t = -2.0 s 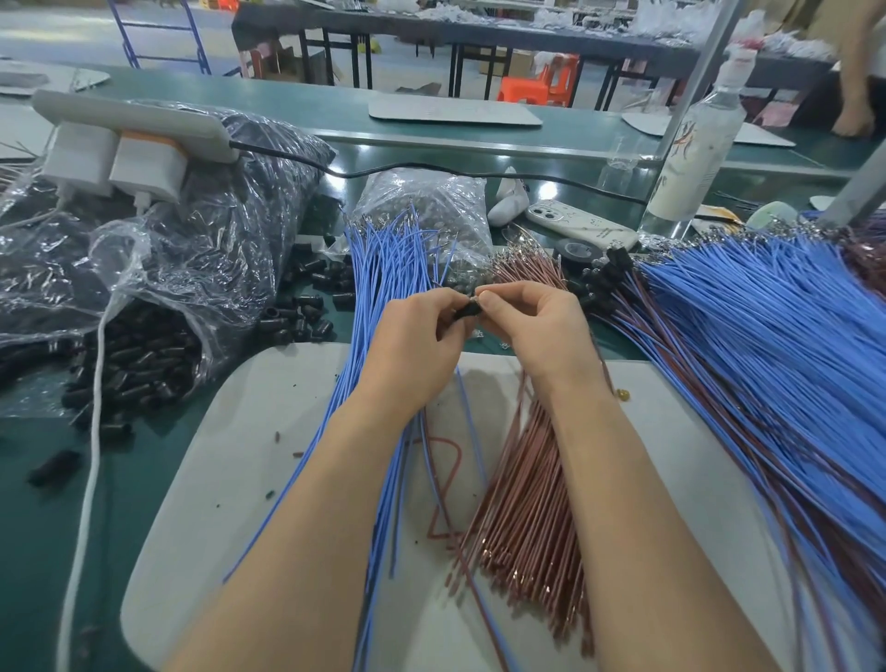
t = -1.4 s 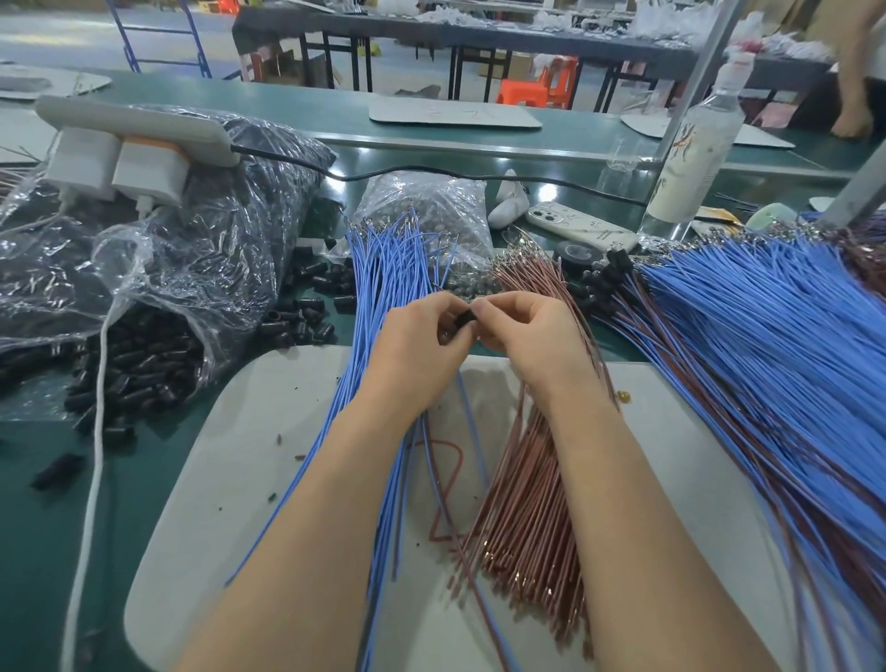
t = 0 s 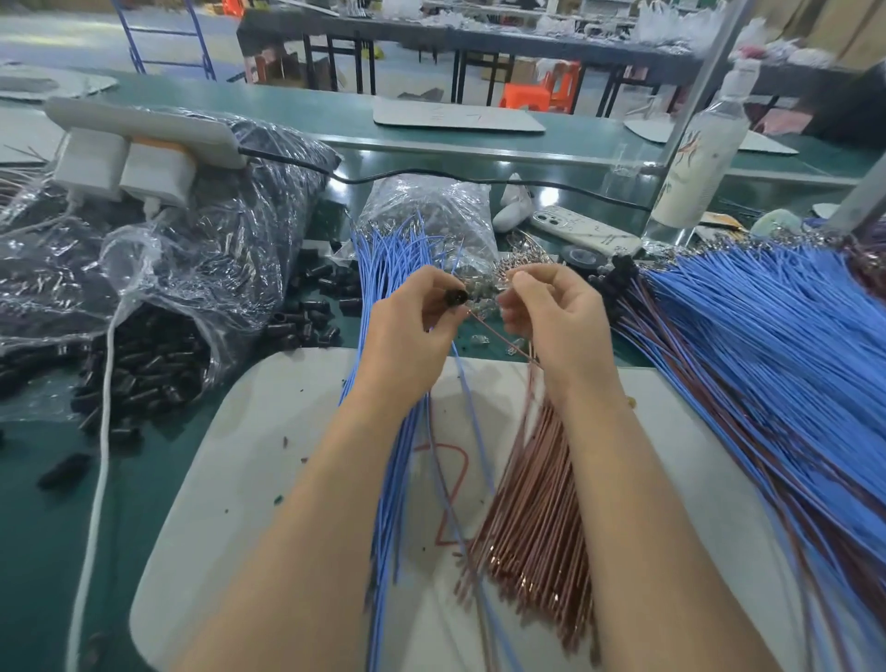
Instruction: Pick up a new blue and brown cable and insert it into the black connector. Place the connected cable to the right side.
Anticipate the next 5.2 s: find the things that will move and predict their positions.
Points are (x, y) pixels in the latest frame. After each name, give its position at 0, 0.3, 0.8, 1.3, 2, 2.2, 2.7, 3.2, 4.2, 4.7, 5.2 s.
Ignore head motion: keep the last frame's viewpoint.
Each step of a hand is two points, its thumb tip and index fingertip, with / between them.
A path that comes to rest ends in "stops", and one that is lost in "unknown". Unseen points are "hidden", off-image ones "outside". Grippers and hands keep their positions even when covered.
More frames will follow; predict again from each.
black connector with blue and brown cables: (455, 296) (455, 297) (464, 301) (478, 309) (481, 312) (478, 312) outside (640, 294) hidden hidden hidden
small black connector: hidden hidden hidden hidden hidden hidden hidden hidden hidden (385, 246) (390, 227)
left hand: (461, 307)/(463, 296) (459, 309)/(464, 293) (465, 308)/(477, 295) (486, 315)/(486, 308) (488, 319)/(488, 313) (486, 318)/(485, 314) outside (687, 349)/(660, 358) (214, 210)/(223, 205) (375, 226)/(383, 228) (403, 232)/(402, 231)
right hand: (515, 276)/(510, 279) (487, 293)/(483, 280) (487, 294)/(476, 286) (500, 299)/(491, 288) (495, 297)/(491, 300) (486, 297)/(483, 300) (615, 224)/(553, 249) (739, 393)/(725, 386) (359, 304)/(350, 289) (386, 224)/(388, 220) (390, 392)/(437, 383)

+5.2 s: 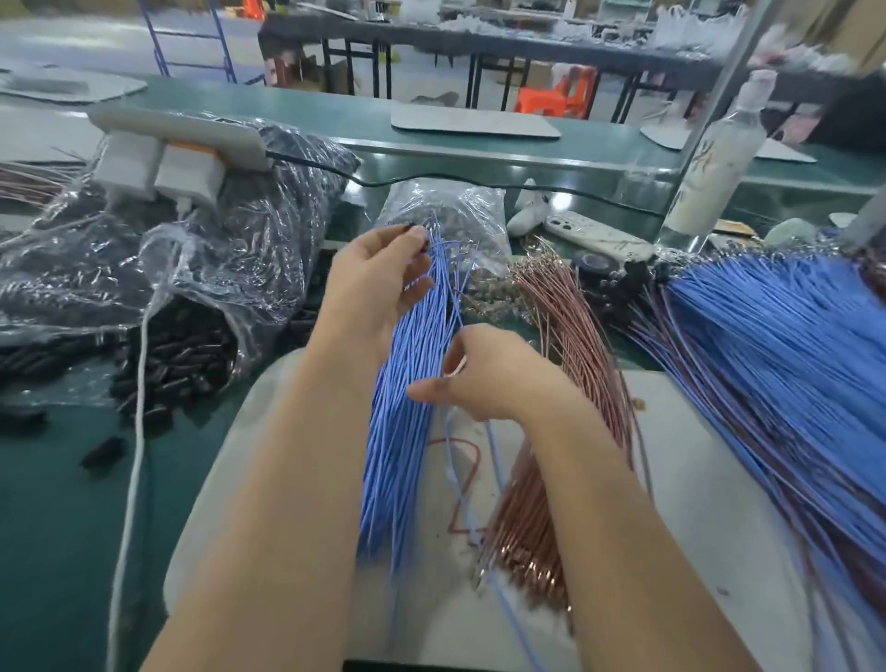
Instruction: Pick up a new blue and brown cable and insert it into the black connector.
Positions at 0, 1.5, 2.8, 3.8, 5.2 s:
small black connector: (411, 230) (431, 270) (474, 319) (480, 306) (498, 306)
single blue cable: (494, 457) (460, 469) (527, 308) (578, 277) (599, 275)
left hand: (423, 235)/(422, 234) (427, 258)/(435, 264) (481, 302)/(485, 319) (479, 299)/(484, 303) (493, 306)/(505, 307)
right hand: (407, 388)/(451, 381) (441, 384)/(452, 378) (605, 268)/(609, 259) (528, 279)/(531, 282) (536, 280)/(536, 282)

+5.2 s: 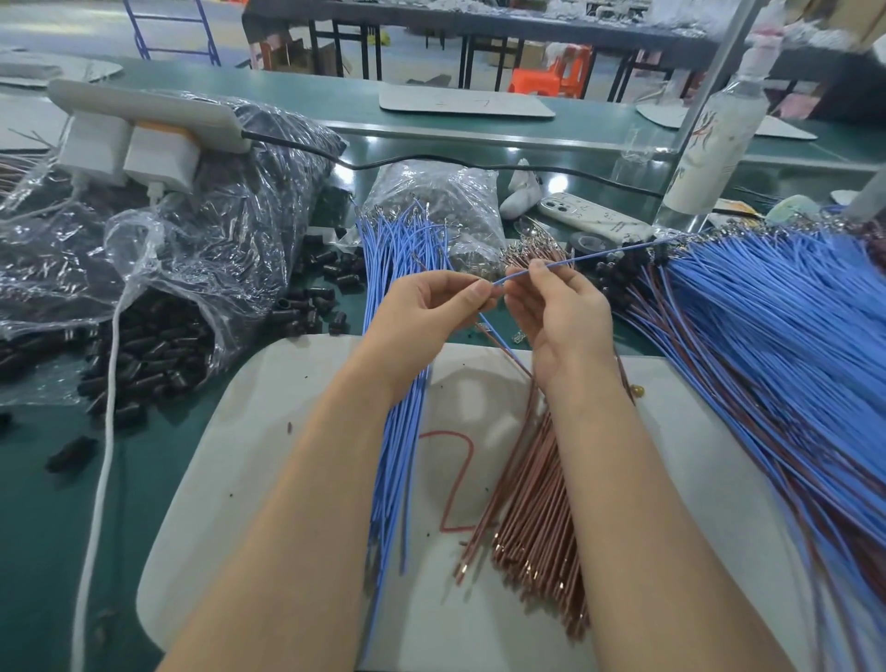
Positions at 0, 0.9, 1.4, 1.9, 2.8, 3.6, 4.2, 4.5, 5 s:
small black connector: (489, 290) (454, 283) (469, 269) (472, 266) (476, 258) (454, 282) (465, 289) (463, 287) (396, 241)
single blue cable: (595, 255) (582, 216) (608, 227) (616, 239) (617, 275) (600, 215) (564, 247) (538, 250) (397, 261)
left hand: (484, 290)/(496, 291) (450, 290)/(466, 272) (478, 278)/(472, 276) (478, 279)/(476, 276) (479, 276)/(490, 269) (462, 289)/(459, 276) (473, 291)/(464, 289) (470, 290)/(463, 288) (420, 255)/(437, 256)
right hand: (529, 262)/(528, 264) (519, 240)/(516, 241) (530, 247)/(529, 250) (530, 251)/(531, 254) (521, 259)/(516, 263) (519, 237)/(515, 239) (497, 253)/(492, 258) (475, 247)/(471, 235) (402, 266)/(387, 210)

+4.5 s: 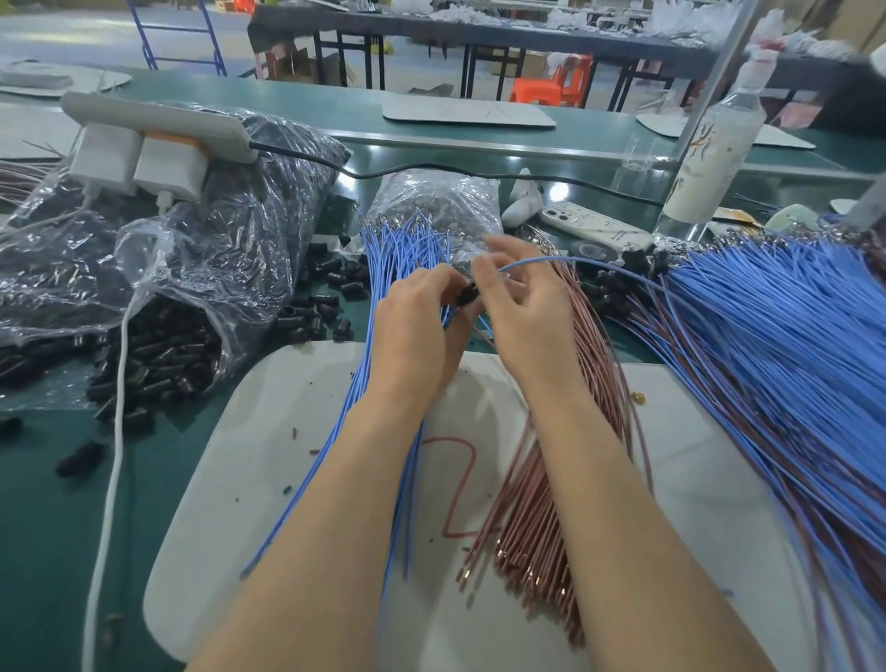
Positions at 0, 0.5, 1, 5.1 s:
small black connector: (467, 295) (401, 250) hidden hidden
single blue cable: (540, 259) (402, 270) (455, 276) (471, 471)
left hand: (473, 298)/(466, 296) (425, 263)/(441, 265) (425, 264)/(454, 262) unknown
right hand: (479, 256)/(475, 245) (407, 276)/(393, 221) (486, 271)/(478, 266) (434, 327)/(451, 338)

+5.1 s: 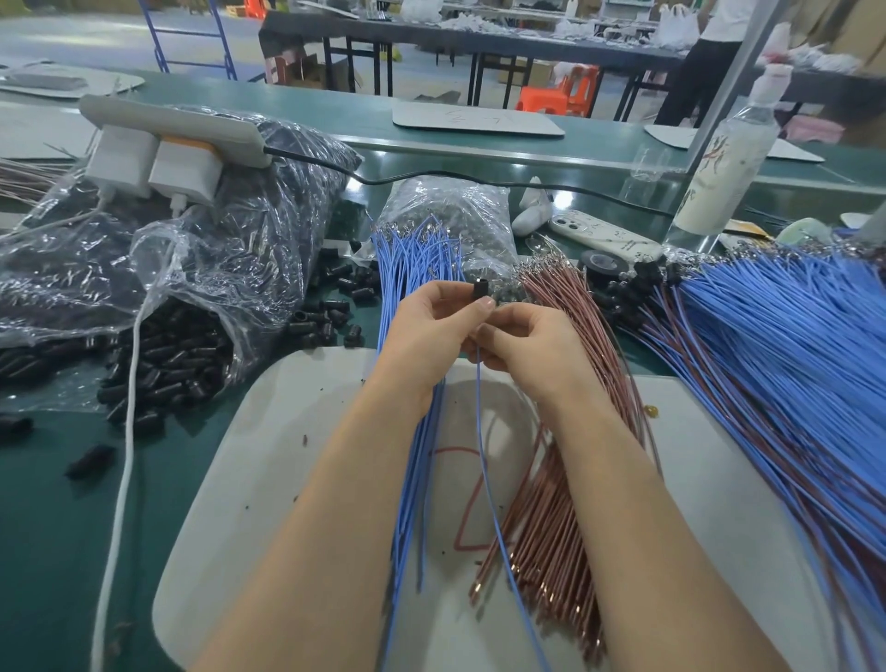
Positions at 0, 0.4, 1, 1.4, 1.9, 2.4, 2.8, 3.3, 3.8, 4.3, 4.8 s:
small black connector: hidden hidden (429, 260) (430, 276) (438, 273) (521, 301) (512, 313) (502, 306) (485, 301) (492, 303) (500, 314)
single blue cable: (487, 485) (489, 482) (443, 485) (418, 488) (424, 489) (444, 486) (437, 498) (429, 505) (428, 506) (428, 505) (438, 509)
single brown cable: hidden hidden hidden (533, 399) (497, 368) (571, 292) (583, 278) (657, 240) (640, 299) (661, 275) (655, 271)
right hand: (449, 336)/(472, 350) (449, 336)/(474, 362) (425, 352)/(428, 374) (536, 344)/(550, 330) (504, 369)/(515, 374) (624, 267)/(634, 247) (524, 291)/(512, 311) (563, 277)/(557, 276) (511, 288)/(509, 289) (579, 257)/(574, 263) (554, 265)/(549, 275)

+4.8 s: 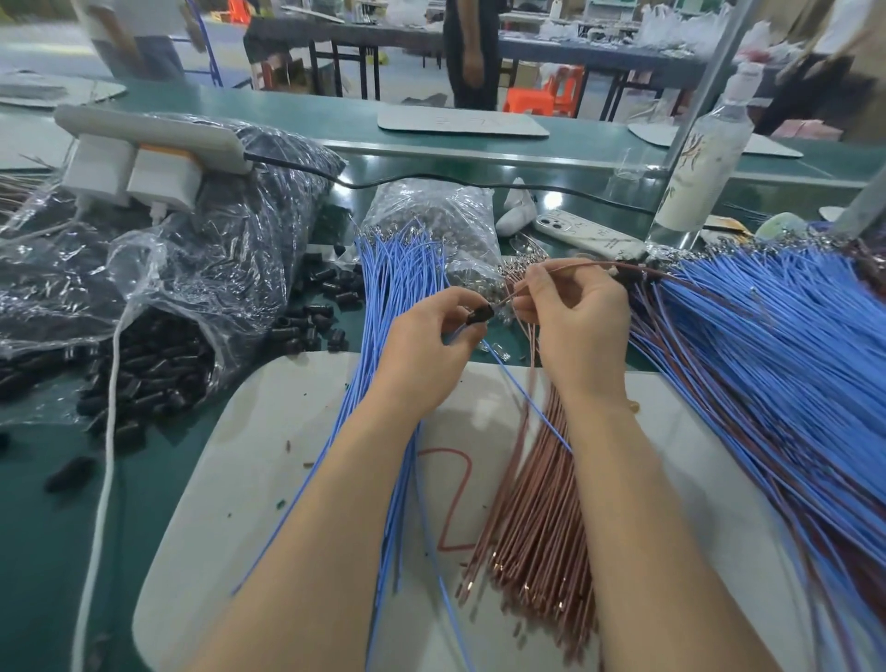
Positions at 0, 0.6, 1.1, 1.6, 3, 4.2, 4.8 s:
small black connector: (480, 314) (481, 312) (428, 262) (440, 277) (467, 286) (472, 285) (478, 295)
single blue cable: (422, 510) (420, 513) (455, 479) (410, 511) (406, 513) (411, 514) (420, 510)
single brown cable: (630, 269) (602, 277) (435, 301) (473, 448) (472, 464) stops
left hand: (482, 322)/(492, 308) (481, 318)/(489, 304) (432, 275)/(448, 284) (450, 294)/(461, 294) (469, 300)/(469, 286) (471, 300)/(474, 280) (473, 313)/(490, 288)
right hand: (532, 265)/(527, 275) (530, 256)/(501, 273) (412, 313)/(405, 283) (426, 301)/(434, 318) (470, 326)/(454, 330) (469, 322)/(460, 317) (476, 326)/(469, 328)

